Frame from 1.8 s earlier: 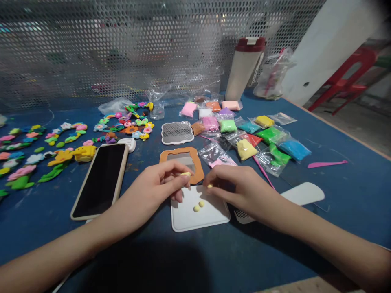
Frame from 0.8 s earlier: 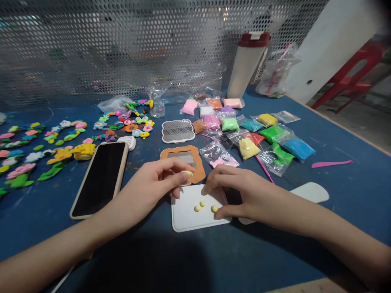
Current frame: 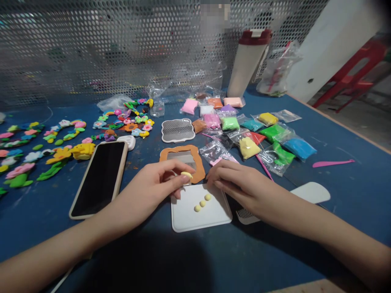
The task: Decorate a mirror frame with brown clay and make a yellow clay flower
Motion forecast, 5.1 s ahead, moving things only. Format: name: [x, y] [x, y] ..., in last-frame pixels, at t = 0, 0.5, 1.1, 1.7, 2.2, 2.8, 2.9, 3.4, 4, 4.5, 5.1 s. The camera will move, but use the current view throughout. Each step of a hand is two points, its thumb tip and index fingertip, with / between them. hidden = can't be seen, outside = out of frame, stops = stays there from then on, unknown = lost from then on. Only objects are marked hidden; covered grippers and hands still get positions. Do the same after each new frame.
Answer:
small yellow clay piece: [208, 197] [208, 197] [208, 199] [208, 192] [207, 195] [212, 197] [224, 180] [210, 189] hidden hidden [212, 192]
small yellow clay piece: [186, 174] [187, 173] [184, 171] [178, 178] [188, 197] [181, 191] [176, 178] [179, 173] [175, 177] [178, 171] [182, 172]
left hand: [194, 175]/[195, 176] [194, 176]/[195, 175] [193, 175]/[196, 169] [195, 179]/[191, 194] [204, 199]/[208, 209] [198, 191]/[199, 207] [195, 180]/[198, 190] [190, 172]/[194, 163] [186, 175]/[194, 168] [192, 171]/[195, 170] [192, 172]/[193, 178]
right hand: [216, 180]/[211, 191] [221, 178]/[211, 185] [215, 204]/[210, 198] [215, 190]/[207, 194] [216, 195]/[205, 196] [222, 199]/[210, 197] [226, 186]/[219, 183] [219, 189]/[210, 194] [224, 206]/[204, 201] [231, 208]/[206, 194] [224, 194]/[205, 185]

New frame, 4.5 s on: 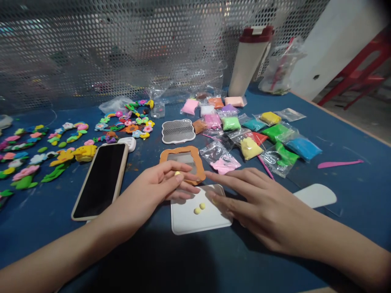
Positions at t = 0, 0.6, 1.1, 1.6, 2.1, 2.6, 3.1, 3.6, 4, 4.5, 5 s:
small yellow clay piece: [177, 173] [180, 174] [182, 180] [183, 185] [184, 190] [197, 193] [195, 192] [182, 173] [177, 174] [175, 180] [174, 185]
left hand: [190, 174]/[194, 172] [191, 175]/[192, 181] [197, 182]/[188, 200] [197, 188]/[187, 206] [198, 191]/[196, 200] [200, 195]/[200, 198] [202, 201]/[202, 201] [187, 171]/[190, 175] [193, 174]/[190, 184] [193, 177]/[185, 186] [186, 165]/[185, 186]
right hand: [230, 212]/[205, 197] [224, 197]/[204, 188] [223, 204]/[205, 199] [221, 213]/[205, 199] [219, 207]/[204, 192] [209, 203]/[209, 193] [202, 196]/[199, 195] [210, 177]/[211, 178] [213, 166]/[204, 167] [208, 180]/[210, 182] [211, 170]/[218, 182]

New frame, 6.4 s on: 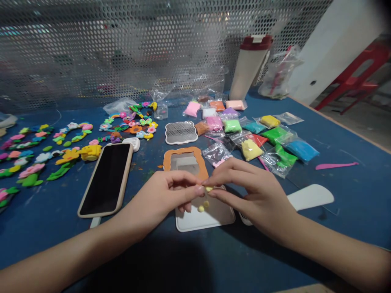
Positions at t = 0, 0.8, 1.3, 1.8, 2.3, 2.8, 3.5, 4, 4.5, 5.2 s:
small yellow clay piece: [194, 178] [192, 178] [189, 182] [194, 184] [194, 183] [194, 182] [195, 180] [196, 179] [196, 184] [197, 190]
small yellow clay piece: [209, 189] [216, 172] [219, 175] [226, 168] [221, 171] [223, 168] [219, 171] [216, 167] [218, 171] [226, 176]
left hand: [207, 189]/[206, 195] [200, 178]/[203, 169] [204, 184]/[202, 185] [202, 175]/[199, 191] [204, 181]/[198, 187] [200, 175]/[199, 187] [202, 169]/[197, 179] [202, 181]/[200, 186] [199, 194]/[196, 192] [195, 192]/[195, 188]
right hand: [213, 189]/[205, 188] [218, 174]/[209, 171] [216, 176]/[215, 176] [223, 169]/[220, 169] [219, 172]/[214, 170] [221, 167]/[220, 168] [211, 173]/[213, 173] [215, 169]/[212, 173] [216, 173]/[214, 176] [221, 177]/[217, 182]

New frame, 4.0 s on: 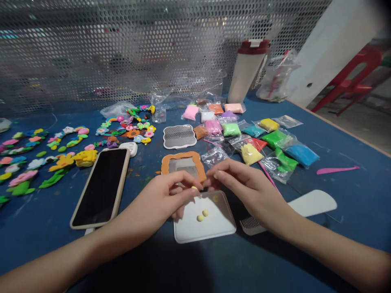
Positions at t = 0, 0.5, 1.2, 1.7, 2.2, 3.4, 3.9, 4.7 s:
small yellow clay piece: [215, 199] [215, 199] [215, 199] [216, 199] [213, 198] [200, 199] [200, 199] hidden
small yellow clay piece: [194, 188] [195, 193] [196, 198] [197, 197] [197, 197] [195, 196] [195, 198] hidden
small yellow clay piece: [205, 212] [205, 212] [205, 212] [205, 212] [206, 217] [192, 200] [192, 203] hidden
small yellow clay piece: [216, 176] [218, 179] [225, 184] hidden hidden hidden hidden hidden
left hand: [201, 191]/[199, 195] [198, 203]/[195, 201] [194, 201]/[194, 196] [201, 205]/[202, 190] [200, 213]/[200, 219] [186, 197]/[190, 201] [188, 204]/[192, 194] [187, 203]/[192, 198]
right hand: [214, 177]/[211, 182] [216, 182]/[214, 185] [221, 185]/[216, 191] [222, 197]/[215, 196] [216, 198]/[215, 202] [205, 203]/[205, 202] [217, 184]/[204, 183] [199, 209]/[196, 212]

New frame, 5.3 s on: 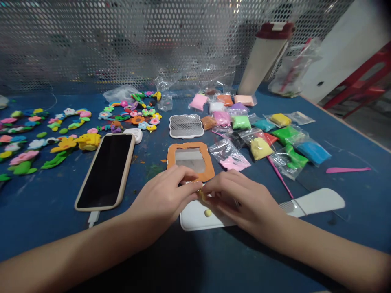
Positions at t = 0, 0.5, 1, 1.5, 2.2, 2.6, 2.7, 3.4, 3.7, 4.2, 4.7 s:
small yellow clay piece: [208, 212] [208, 211] [210, 195] hidden hidden hidden hidden hidden hidden hidden hidden
pink sculpting stick: [280, 177] [280, 177] [280, 177] [280, 177] [280, 177] [280, 177] [280, 177] [287, 192] [296, 164] hidden [262, 191]
white comb: [297, 208] [297, 208] [297, 208] [297, 208] [297, 208] [297, 208] [297, 208] [298, 231] [304, 219] stops
bag of pale yellow clay: [260, 147] [260, 147] [260, 147] [260, 147] [260, 147] [260, 147] [260, 147] [249, 157] [258, 155] stops
bag of light pink clay: [233, 162] [233, 162] [233, 162] [233, 162] [233, 162] [233, 162] [233, 162] [229, 171] [223, 165] stops
bag of green clay: [295, 158] [295, 158] [295, 158] [295, 158] [295, 158] [293, 162] [293, 163] [289, 172] [291, 173] [297, 175] [303, 178]
left hand: [196, 191]/[199, 188] [195, 189]/[200, 186] [202, 198]/[204, 183] [202, 195]/[206, 189] [205, 196]/[205, 179] [195, 188]/[197, 183] [192, 185]/[194, 189] [197, 194]/[203, 197] [200, 189]/[203, 195] [215, 147]/[213, 164] [196, 180]/[198, 181]
right hand: [209, 198]/[205, 199] [213, 218]/[211, 214] [221, 193]/[218, 199] [215, 195]/[215, 189] [222, 196]/[215, 195] [256, 170]/[252, 169] [276, 169]/[273, 173] [280, 195]/[290, 206] [274, 174]/[278, 181] [250, 218]/[230, 173] [234, 181]/[224, 191]

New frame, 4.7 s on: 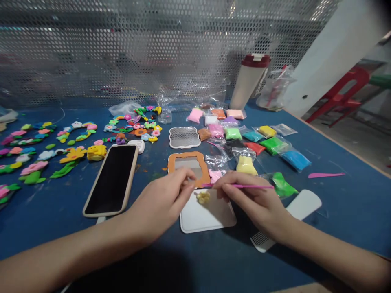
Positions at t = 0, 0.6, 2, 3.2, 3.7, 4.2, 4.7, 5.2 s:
pink sculpting stick: [238, 186] [228, 174] [235, 193] [229, 170] [224, 167] [249, 142] [239, 151] [225, 170]
bag of light pink clay: [216, 173] [216, 173] [216, 173] [216, 173] [216, 173] [227, 145] [224, 150] [224, 150]
left hand: [194, 183]/[196, 185] [212, 196]/[205, 185] [202, 202]/[202, 191] [200, 203]/[203, 187] [199, 202]/[202, 189] stops
right hand: [224, 183]/[217, 192] [219, 176]/[233, 195] [223, 191]/[214, 183] [219, 172]/[217, 182] [219, 168]/[216, 176] [241, 143]/[239, 152] [227, 156]/[228, 165] [214, 178]/[215, 189]

